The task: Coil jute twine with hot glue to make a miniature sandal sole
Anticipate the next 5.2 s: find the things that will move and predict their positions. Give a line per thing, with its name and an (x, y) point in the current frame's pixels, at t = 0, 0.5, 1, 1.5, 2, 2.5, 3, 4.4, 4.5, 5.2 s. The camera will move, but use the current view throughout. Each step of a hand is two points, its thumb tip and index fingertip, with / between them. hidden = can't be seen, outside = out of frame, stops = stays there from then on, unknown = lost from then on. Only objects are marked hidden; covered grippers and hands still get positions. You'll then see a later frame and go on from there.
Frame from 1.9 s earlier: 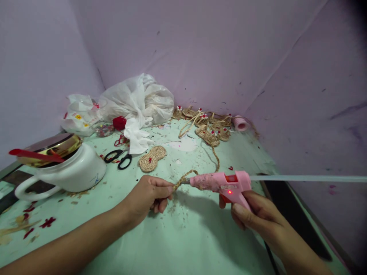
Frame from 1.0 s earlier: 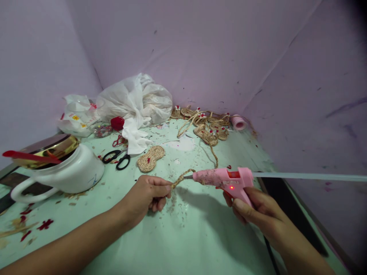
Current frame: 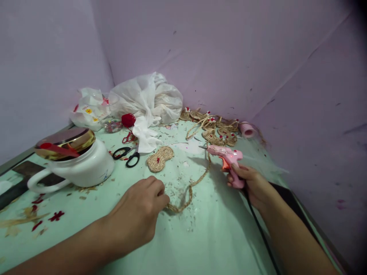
pink hot glue gun: (228, 157) (241, 142) (215, 155) (217, 158) stops
braided jute twine: (191, 188) (181, 159) (204, 195) (200, 197) (201, 200) (200, 192) (194, 192) stops
left hand: (153, 205)/(164, 209) (149, 176)/(153, 174) (164, 211)/(178, 214) (162, 214)/(175, 215) (163, 213)/(176, 216) (163, 213)/(177, 218) (165, 213)/(177, 218) (169, 210)/(181, 200) (168, 211)/(179, 207) (161, 206)/(173, 201)
right hand: (225, 165)/(225, 169) (232, 150)/(238, 154) (212, 158)/(218, 165) (191, 230)/(185, 226) (195, 227)/(193, 235) (196, 218)/(195, 223) (194, 215)/(194, 221) (187, 220)/(183, 221) (187, 221)/(184, 222) (184, 218)/(180, 217)

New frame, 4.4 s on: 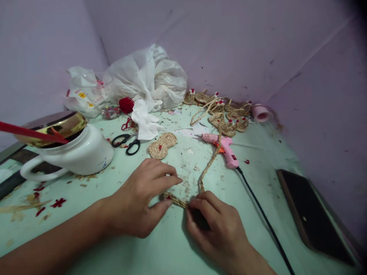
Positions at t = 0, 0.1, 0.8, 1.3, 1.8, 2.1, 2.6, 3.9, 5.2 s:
braided jute twine: (201, 182) (201, 181) (201, 181) (204, 170) (179, 152) (176, 151) (179, 153) (178, 154) (213, 181)
coiled jute sandal sole: (162, 145) (162, 145) (162, 145) (162, 145) (163, 151) (163, 151) (163, 153) (167, 155) (168, 154)
left hand: (171, 199)/(184, 189) (170, 199)/(182, 196) (163, 195)/(176, 190) (148, 164)/(155, 155) (151, 166)/(161, 161) (152, 168)/(162, 164) (148, 165)/(156, 167) (151, 166)/(161, 157) (177, 207)/(180, 212)
right hand: (191, 209)/(186, 210) (191, 209)/(187, 210) (187, 206)/(184, 205) (196, 184)/(196, 187) (180, 156)/(181, 160) (178, 157)/(179, 161) (189, 149)/(183, 152) (190, 147)/(177, 149) (189, 210)/(183, 208)

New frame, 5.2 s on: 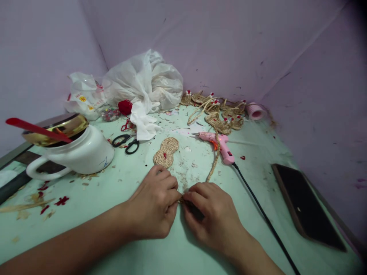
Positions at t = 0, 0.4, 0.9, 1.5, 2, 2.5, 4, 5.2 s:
pink hot glue gun: (221, 142) (221, 142) (221, 142) (221, 142) (221, 142) (221, 142) (276, 160) (225, 188)
braided jute twine: (209, 176) (209, 176) (207, 177) (208, 177) (206, 177) (206, 182) (197, 169) (197, 169)
left hand: (175, 202)/(179, 206) (175, 200)/(178, 204) (176, 198)/(176, 203) (174, 199)/(174, 204) (174, 199)/(175, 203) (175, 195)/(178, 199) (163, 186)/(172, 190) (163, 184)/(171, 186)
right hand: (187, 204)/(182, 203) (186, 203)/(183, 204) (185, 198)/(183, 205) (183, 200)/(183, 205) (185, 198)/(183, 204) (230, 175)/(228, 167) (268, 185)/(257, 173) (238, 208)/(225, 211)

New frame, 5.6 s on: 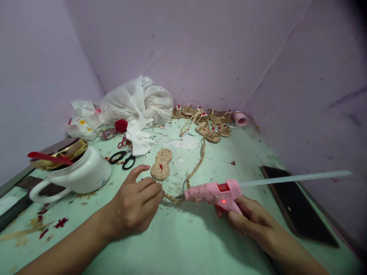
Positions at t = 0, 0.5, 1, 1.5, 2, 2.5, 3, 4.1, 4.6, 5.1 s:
pink hot glue gun: (220, 195) (218, 196) (217, 196) (217, 197) (220, 195) (217, 197) (228, 188) hidden (232, 155) (232, 155)
left hand: (157, 196)/(167, 197) (158, 198)/(167, 199) (159, 202)/(166, 208) (160, 203)/(165, 211) (158, 201)/(163, 207) (165, 206)/(165, 213) (159, 201)/(165, 207) (157, 200)/(162, 210) (157, 199)/(160, 208) (160, 198)/(166, 207)
right hand: (226, 211)/(219, 217) (225, 212)/(220, 220) (224, 213)/(219, 221) (223, 214)/(221, 222) (226, 211)/(223, 219) (223, 215)/(223, 223) (234, 203)/(227, 211) unknown

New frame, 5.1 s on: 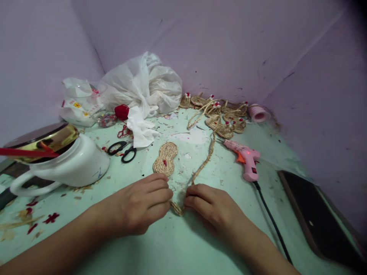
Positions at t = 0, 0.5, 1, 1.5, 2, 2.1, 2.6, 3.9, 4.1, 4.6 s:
braided jute twine: (193, 180) (192, 181) (192, 181) (193, 183) (205, 177) (206, 177) (206, 177) (211, 173) (210, 173) (203, 177)
left hand: (163, 202)/(169, 212) (156, 187)/(153, 196) (174, 189)/(162, 206) (180, 199)/(169, 196) (175, 202)/(168, 199) (175, 202)/(169, 201) (178, 205)/(174, 208) (170, 205)/(174, 212) (170, 205)/(172, 214) (168, 206)/(175, 210)
right hand: (192, 201)/(184, 206) (188, 204)/(181, 209) (187, 211)/(178, 215) (183, 214)/(176, 219) (183, 207)/(183, 205) (183, 206)/(184, 204) (181, 204)/(187, 205) (186, 194)/(191, 195) (186, 192)/(190, 193) (185, 199)/(179, 194)

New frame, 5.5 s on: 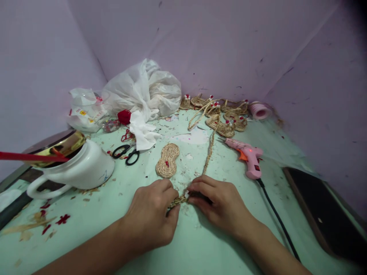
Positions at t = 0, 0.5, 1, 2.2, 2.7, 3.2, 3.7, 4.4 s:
braided jute twine: (204, 170) (205, 170) (202, 181) (205, 176) (200, 167) stops
left hand: (175, 205)/(177, 205) (177, 204)/(181, 207) (175, 205)/(178, 207) (179, 204)/(181, 202) (184, 194)/(183, 195) (176, 196)/(175, 213) (176, 192)/(180, 207) (176, 192)/(176, 202)
right hand: (191, 197)/(186, 192) (191, 199)/(187, 191) (209, 180)/(209, 189) (220, 179)/(222, 178) (196, 200)/(187, 190) (189, 210)/(180, 196) (194, 208)/(183, 194) (193, 217)/(170, 196)

